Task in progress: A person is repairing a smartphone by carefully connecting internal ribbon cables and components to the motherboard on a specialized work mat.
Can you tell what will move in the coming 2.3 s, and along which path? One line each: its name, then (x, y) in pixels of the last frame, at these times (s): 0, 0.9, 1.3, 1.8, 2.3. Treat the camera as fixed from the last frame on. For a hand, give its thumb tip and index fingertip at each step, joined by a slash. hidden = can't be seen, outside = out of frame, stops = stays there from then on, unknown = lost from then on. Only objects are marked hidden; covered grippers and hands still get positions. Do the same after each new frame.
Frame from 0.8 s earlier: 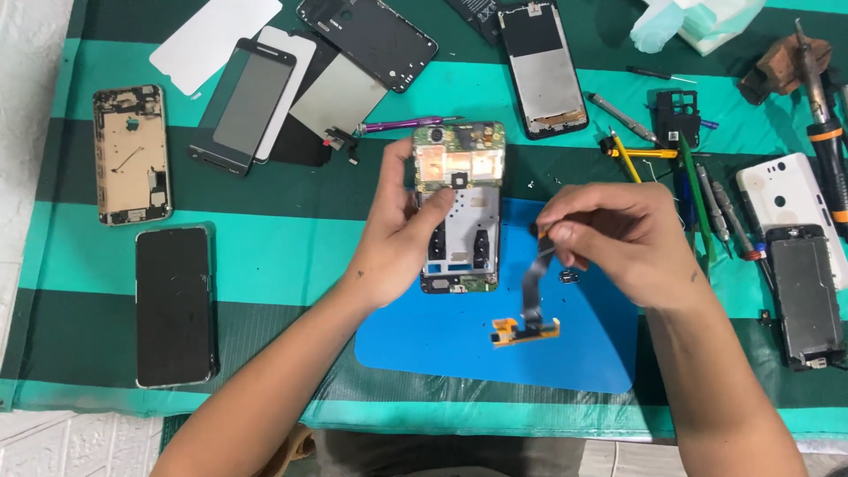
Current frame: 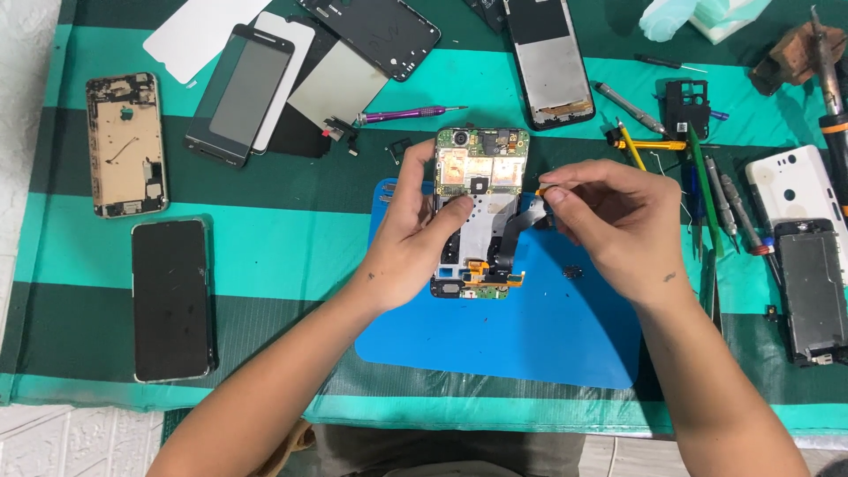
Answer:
opened smartphone with exposed motherboard: (477, 212) (470, 197) (449, 179) (461, 184) (445, 190)
black ribbon cable with orange connectors: (509, 242) (518, 232) (516, 223) (519, 251) (523, 282)
left hand: (469, 200)/(458, 147) (467, 204)/(441, 131) (437, 170)/(421, 117) (446, 178)/(430, 121) (429, 158)/(437, 121)
right hand: (547, 193)/(543, 180) (572, 205)/(569, 185) (520, 228)/(524, 210) (486, 255)/(497, 248) (495, 255)/(488, 244)

